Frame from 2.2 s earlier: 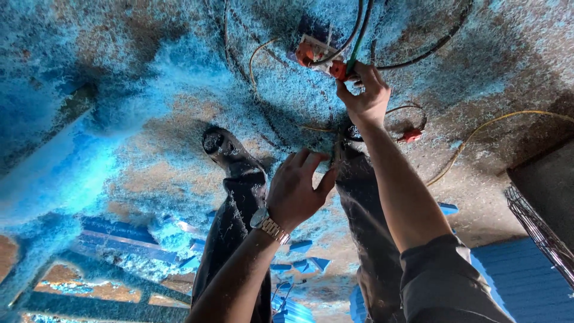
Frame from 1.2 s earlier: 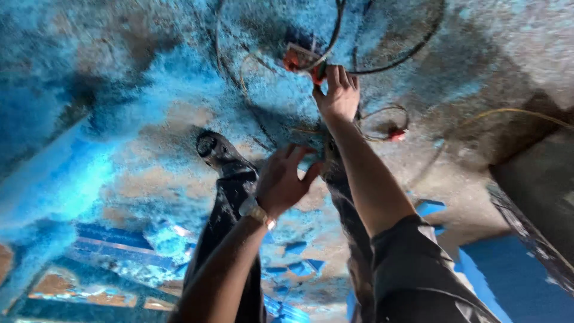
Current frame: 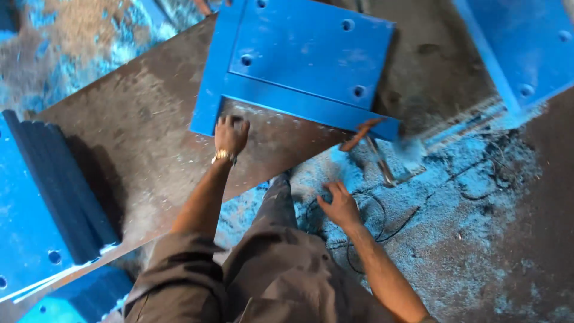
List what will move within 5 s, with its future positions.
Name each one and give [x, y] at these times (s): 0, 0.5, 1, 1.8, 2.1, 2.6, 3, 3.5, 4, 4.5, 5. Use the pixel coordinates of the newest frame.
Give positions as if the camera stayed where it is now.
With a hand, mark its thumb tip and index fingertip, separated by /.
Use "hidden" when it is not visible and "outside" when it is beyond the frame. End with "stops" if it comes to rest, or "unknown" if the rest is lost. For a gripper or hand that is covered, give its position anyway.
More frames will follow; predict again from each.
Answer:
blue plastic plate with four holes: [309, 50] [310, 37] [311, 25] [315, 25] [316, 26] [318, 25] stops
sliding metal saw table with clamped blue guide: [170, 144] [149, 92] [168, 58] [185, 56] [186, 58] [188, 58] [188, 57] [189, 57] [192, 55] stops
left hand: [247, 121]/[239, 118] [251, 64]/[219, 45] [250, 56]/[220, 39] stops
right hand: [319, 196]/[326, 184] [324, 125]/[344, 94] [330, 123]/[349, 80] [336, 122]/[350, 84] [333, 124]/[350, 84] [335, 123]/[351, 83] [336, 123]/[350, 83] [337, 123]/[351, 83] [339, 121]/[352, 83] [338, 121]/[352, 82] [343, 117]/[353, 81]

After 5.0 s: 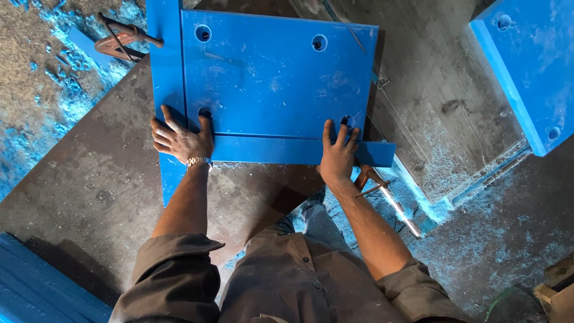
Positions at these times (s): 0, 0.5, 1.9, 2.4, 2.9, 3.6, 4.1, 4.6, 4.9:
red plug with green cable: hidden hidden [399, 264] [399, 264] [395, 259] [389, 253] [381, 264] [382, 259] [382, 259]
blue plastic plate with four holes: [278, 77] [270, 71] [253, 37] stops
sliding metal saw table with clamped blue guide: [128, 190] [128, 188] [129, 211] stops
left hand: [203, 117]/[159, 106] [203, 116]/[160, 106] [337, 245]/[332, 236] [392, 277]/[388, 273] [391, 249]/[398, 248] [390, 243]/[395, 245] [386, 256]/[394, 252] [374, 283]/[372, 276] [387, 301]/[381, 295]
right hand: [324, 158]/[329, 120] [328, 154]/[330, 119] [376, 309]/[379, 304] [394, 297]/[392, 298] [388, 257]/[396, 260] [387, 253]/[392, 256] [380, 268]/[386, 268] [350, 286]/[348, 286] [372, 322]/[373, 319]

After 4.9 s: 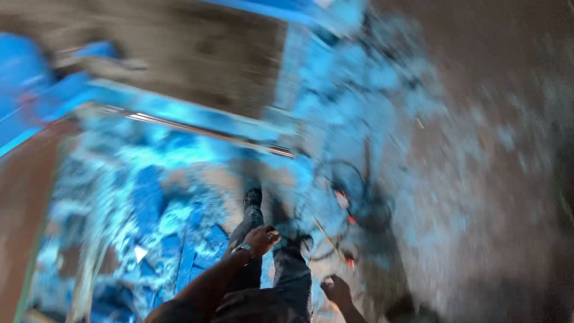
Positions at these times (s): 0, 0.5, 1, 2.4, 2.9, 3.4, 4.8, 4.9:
blue plastic plate with four holes: [20, 76] [20, 76] [20, 76] outside outside outside outside outside
left hand: [279, 234]/[274, 232] [160, 239]/[162, 239] [23, 218]/[35, 217] outside outside outside outside outside
right hand: [320, 281]/[324, 276] [221, 263]/[227, 253] outside unknown

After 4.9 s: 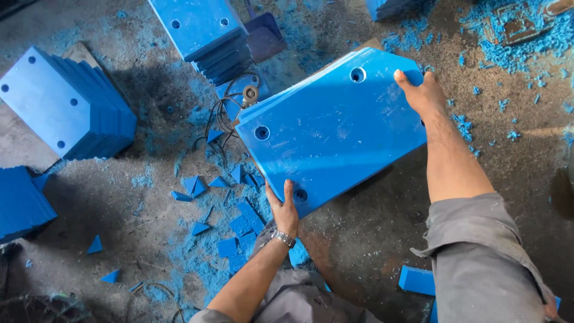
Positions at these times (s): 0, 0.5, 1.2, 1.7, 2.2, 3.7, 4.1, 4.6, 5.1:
blue plastic plate with four holes: [336, 130] [388, 156] hidden hidden hidden hidden hidden hidden hidden
sliding metal saw table with clamped blue guide: [381, 229] [381, 229] [381, 229] [381, 229] [381, 229] [349, 215] [345, 213] [338, 209] [375, 251]
left hand: [287, 182]/[268, 174] [299, 193]/[280, 176] outside outside outside [356, 313]/[357, 307] [343, 319]/[347, 317] outside outside
right hand: [396, 75]/[430, 71] [349, 277]/[361, 272] outside outside outside outside outside outside outside

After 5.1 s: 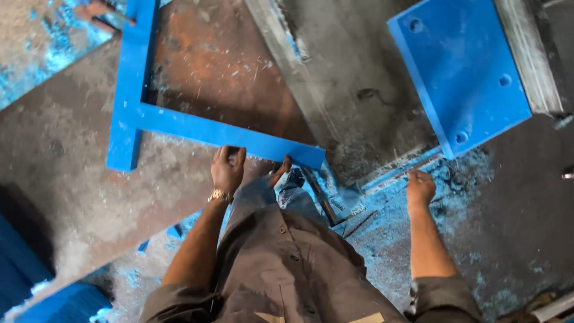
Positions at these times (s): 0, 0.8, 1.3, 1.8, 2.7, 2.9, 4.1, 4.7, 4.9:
blue plastic plate with four holes: [462, 70] [449, 26] [417, 57] [306, 95] [217, 63] [216, 65] [218, 67] [234, 72] [199, 68]
sliding metal saw table with clamped blue guide: [99, 175] [101, 163] [100, 167] stops
left hand: [245, 149]/[240, 149] [272, 118]/[254, 75] [293, 96]/[280, 85] [240, 87]/[240, 91] [146, 88]/[138, 87] [143, 91]/[142, 88] [175, 100]/[182, 102] [132, 88]/[124, 91] [145, 78]/[127, 73]
right hand: [410, 169]/[411, 172] [446, 104]/[449, 110] [424, 144]/[424, 140] [372, 175]/[370, 177] [308, 125]/[317, 127] [305, 125]/[307, 130] [309, 122]/[313, 125] [305, 126]/[309, 134] [300, 126]/[302, 133]

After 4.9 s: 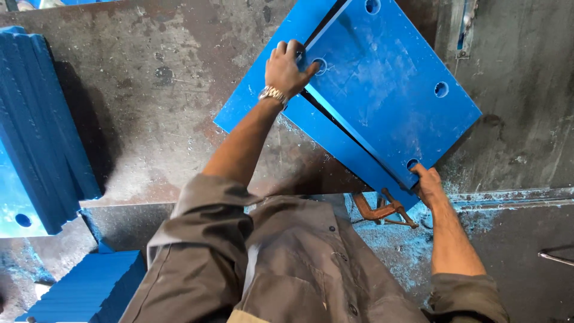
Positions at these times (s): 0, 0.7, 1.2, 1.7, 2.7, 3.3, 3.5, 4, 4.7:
red plug with green cable: hidden hidden hidden hidden hidden hidden [290, 221] [290, 221] [311, 278]
blue plastic plate with four holes: [386, 88] [386, 84] [387, 83] [387, 87] [388, 83] [381, 77] [340, 41] [340, 41] hidden
sliding metal saw table with clamped blue guide: [190, 108] [190, 108] [188, 104] [187, 102] [183, 89] [166, 76] [123, 54] [123, 54] hidden
left hand: [315, 63]/[299, 47] [308, 70]/[291, 50] [305, 71]/[287, 28] [309, 71]/[296, 31] [307, 65]/[295, 24] [306, 58]/[292, 21] [303, 94]/[291, 68] [324, 313]/[322, 307] [315, 305]/[316, 301]
right hand: [412, 167]/[409, 173] [408, 160]/[411, 169] [404, 163]/[413, 173] [403, 164]/[410, 172] [404, 157]/[409, 171] [433, 195]/[430, 195] [407, 253]/[399, 252] [308, 311]/[304, 310] [309, 275]/[311, 282]

